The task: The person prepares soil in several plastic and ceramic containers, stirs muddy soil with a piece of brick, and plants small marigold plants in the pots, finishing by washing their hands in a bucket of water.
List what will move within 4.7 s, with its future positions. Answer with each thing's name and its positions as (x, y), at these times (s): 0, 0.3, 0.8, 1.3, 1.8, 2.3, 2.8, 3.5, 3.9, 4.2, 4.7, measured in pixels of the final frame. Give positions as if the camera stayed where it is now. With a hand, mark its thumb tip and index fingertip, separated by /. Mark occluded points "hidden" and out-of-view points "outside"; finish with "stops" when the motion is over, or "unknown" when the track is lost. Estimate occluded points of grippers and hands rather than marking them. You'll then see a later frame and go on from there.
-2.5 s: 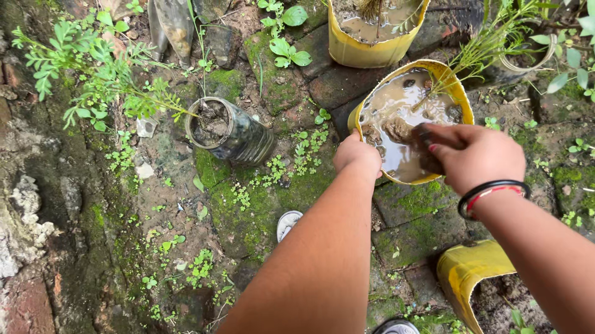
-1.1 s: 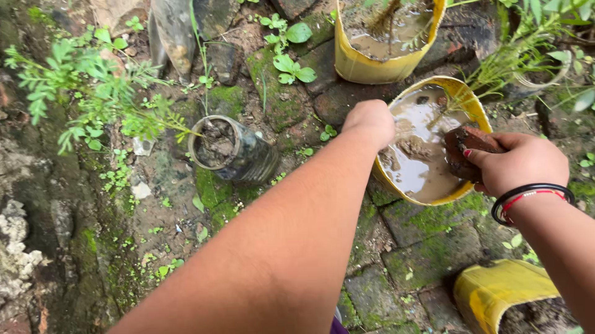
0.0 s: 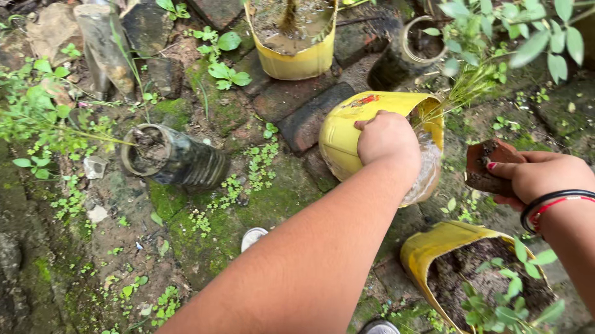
reddish-brown brick piece: (493, 165) (502, 170) (496, 170) (479, 165) (473, 168) (463, 166) (460, 158) (450, 152) (431, 143) (396, 133) (334, 117)
yellow plastic pot with muddy soil and a thin feathery plant: (381, 147) (383, 146) (384, 149) (385, 146) (385, 146) (383, 135) (383, 133) (380, 138) (375, 137) (346, 126) (337, 126)
left hand: (390, 126)/(382, 123) (392, 128)/(381, 122) (393, 130)/(376, 119) (392, 130)/(368, 117) (398, 132)/(379, 111) (394, 135)/(374, 108) (407, 142)/(375, 107) (404, 145)/(371, 108) (373, 132)/(355, 111) (306, 121)/(303, 121) (301, 124)/(306, 130)
right hand: (494, 164)/(503, 157) (504, 169)/(514, 164) (499, 168)/(505, 161) (480, 164)/(486, 157) (474, 168)/(481, 159) (461, 162)/(468, 154) (464, 156)/(471, 150) (453, 150)/(460, 141) (433, 141)/(440, 135) (397, 130)/(402, 123) (334, 121)/(340, 113)

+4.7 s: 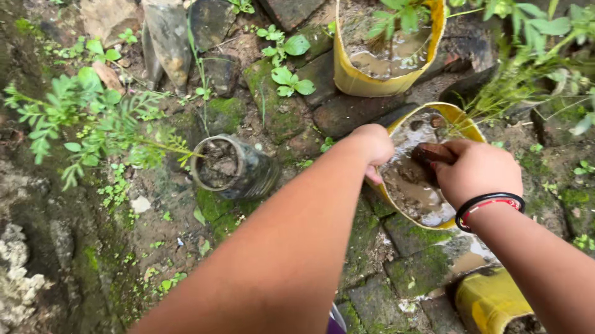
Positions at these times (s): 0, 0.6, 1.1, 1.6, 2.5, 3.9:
reddish-brown brick piece: (433, 160) (438, 162) (411, 159) (445, 163) (509, 256) outside
left hand: (384, 156)/(385, 161) (383, 155)/(380, 154) (389, 155)/(384, 151) (389, 155)/(386, 149) (412, 201)/(385, 194) (514, 296)/(508, 294)
right hand: (435, 166)/(440, 155) (441, 167)/(450, 157) (415, 162)/(421, 161) (449, 168)/(457, 154) (508, 260)/(529, 250) outside

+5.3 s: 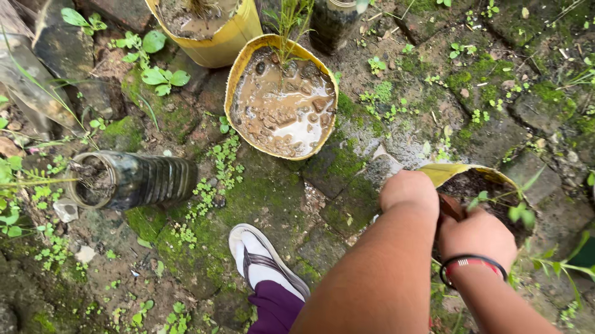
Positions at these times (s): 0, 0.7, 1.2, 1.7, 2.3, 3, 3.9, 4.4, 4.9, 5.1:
reddish-brown brick piece: (450, 209) (446, 213) (449, 211) (452, 209) (448, 219) hidden hidden (447, 210) (438, 216) (434, 219)
right hand: (443, 216)/(461, 220) (440, 217)/(449, 219) (431, 213)/(443, 215) (442, 213)/(454, 214) (440, 221)/(449, 222) (426, 209)/(438, 212) (460, 205)/(459, 218) (439, 213)/(450, 216) (423, 218)/(430, 217) (422, 217)/(432, 214)

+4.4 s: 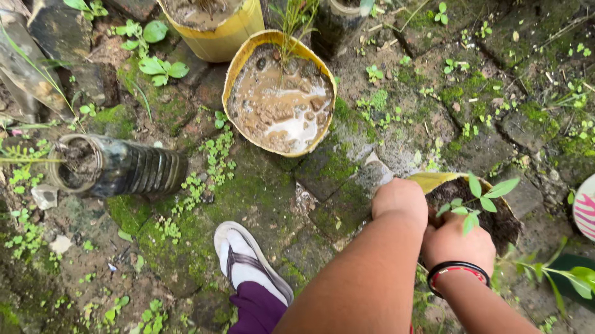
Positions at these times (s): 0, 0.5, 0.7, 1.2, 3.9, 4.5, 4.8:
reddish-brown brick piece: (434, 219) (425, 224) (421, 227) (432, 236) (419, 217) (420, 223) (414, 227)
left hand: (410, 201)/(406, 200) (400, 202)/(399, 202) stops
right hand: (426, 221)/(437, 225) (411, 226)/(417, 226) (409, 224)/(419, 222) (427, 238)/(437, 236) (415, 214)/(427, 222) (415, 226)/(425, 224) (412, 229)/(416, 227)

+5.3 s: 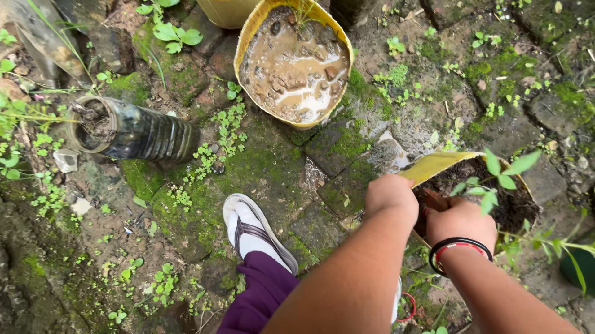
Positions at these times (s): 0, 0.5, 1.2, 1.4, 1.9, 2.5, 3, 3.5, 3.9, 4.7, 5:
reddish-brown brick piece: (431, 202) (427, 200) (426, 193) (427, 196) (436, 207) (444, 191) (443, 193) (441, 195) (440, 197) (259, 108) (136, 96)
left hand: (410, 180)/(401, 186) (410, 179)/(401, 189) (409, 172)/(401, 175) (410, 175)/(403, 177) (413, 179)/(407, 180) (420, 175)/(416, 175) (425, 174)/(422, 173) (424, 174)/(425, 174) (421, 180)/(420, 176) (210, 125)/(218, 127) (153, 149)/(171, 155)
right hand: (428, 207)/(442, 207) (429, 207)/(439, 207) (426, 200)/(439, 200) (427, 196)/(439, 198) (428, 209)/(445, 212) (431, 189)/(460, 207) (431, 196)/(441, 204) (430, 199)/(448, 208) (426, 200)/(444, 205) (254, 112)/(279, 106) (136, 99)/(147, 84)

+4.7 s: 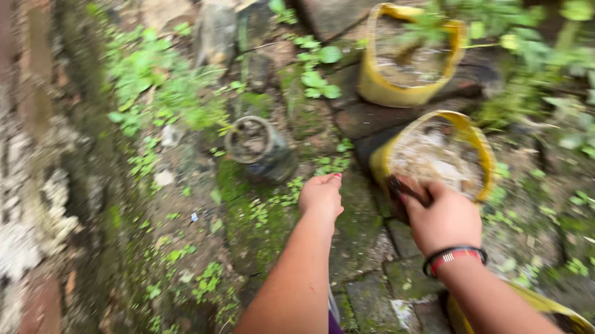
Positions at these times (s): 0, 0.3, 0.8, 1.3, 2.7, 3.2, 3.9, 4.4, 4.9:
reddish-brown brick piece: (405, 195) (310, 143) (274, 120) (256, 121) (261, 132) (248, 132) (253, 130) (362, 137) (505, 185)
left hand: (339, 179)/(340, 181) (277, 175)/(282, 182) (259, 161)/(254, 159) (262, 165)/(247, 161) (261, 165)/(248, 157) (263, 168)/(249, 158) (259, 164)/(252, 152) (329, 155)/(315, 160) (405, 146)/(404, 137)
right hand: (404, 198)/(421, 200) (312, 146)/(322, 137) (275, 122)/(285, 113) (259, 125)/(269, 119) (260, 131)/(272, 130) (256, 137)/(269, 136) (256, 136)/(267, 131) (360, 142)/(375, 136) (504, 187)/(520, 186)

